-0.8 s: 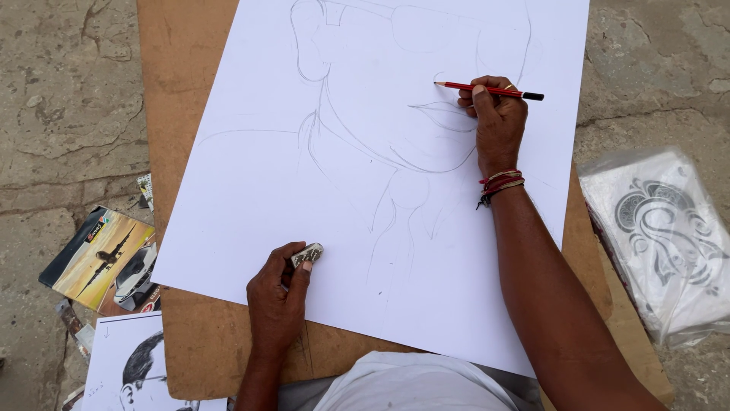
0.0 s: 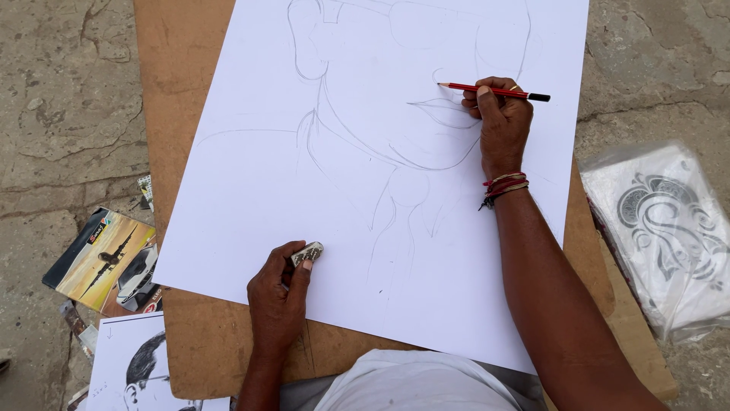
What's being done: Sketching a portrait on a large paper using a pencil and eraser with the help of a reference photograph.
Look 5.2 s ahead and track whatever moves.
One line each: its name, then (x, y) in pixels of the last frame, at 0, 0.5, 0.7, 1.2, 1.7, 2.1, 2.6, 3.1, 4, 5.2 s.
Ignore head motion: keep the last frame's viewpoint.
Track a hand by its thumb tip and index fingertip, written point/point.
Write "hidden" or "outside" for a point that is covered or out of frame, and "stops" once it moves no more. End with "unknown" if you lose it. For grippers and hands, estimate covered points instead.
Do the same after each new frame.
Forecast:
red and black pencil: (494, 91) (500, 93) (503, 94) (510, 100) (514, 106) (528, 105) (522, 108) (528, 105) (531, 94) (579, 277)
small worn eraser: (307, 253) (307, 253) (306, 252) (306, 252) (306, 251) (307, 251) (305, 252) (304, 251) (304, 252) (188, 264)
large white paper with portrait sketch: (381, 127) (381, 127) (381, 127) (381, 127) (381, 127) (381, 127) (381, 127) (381, 127) (381, 127) (402, 139)
left hand: (308, 261)/(303, 247) (307, 260)/(302, 245) (308, 260)/(303, 246) (308, 259)/(303, 246) (307, 259)/(302, 245) (308, 258)/(302, 244) (307, 259)/(302, 245) (306, 259)/(301, 244) (306, 260)/(300, 246) (190, 270)/(178, 262)
right hand: (484, 86)/(475, 85) (491, 87)/(482, 86) (494, 88)/(486, 87) (500, 93)/(492, 93) (504, 99)/(496, 98) (517, 99)/(510, 97) (512, 101)/(505, 100) (520, 97)/(513, 96) (522, 87)/(516, 86) (557, 278)/(567, 253)

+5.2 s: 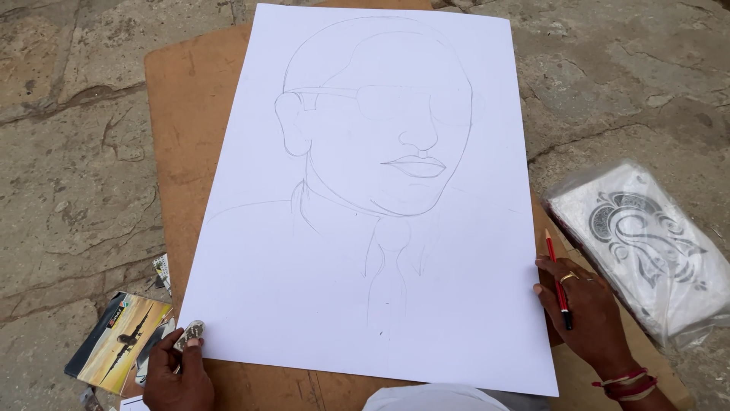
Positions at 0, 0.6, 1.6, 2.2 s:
red and black pencil: (558, 280) (542, 274) (555, 237) (554, 241)
small worn eraser: (190, 335) (190, 335) (241, 322) (247, 328)
large white paper with portrait sketch: (371, 183) (359, 180) (355, 176) (363, 171)
left hand: (193, 340)/(180, 334) (194, 342)/(181, 334) (240, 329)/(234, 316) (250, 335)/(247, 320)
right hand: (538, 285)/(542, 259) (516, 285)/(527, 251) (528, 249)/(542, 219) (531, 256)/(536, 223)

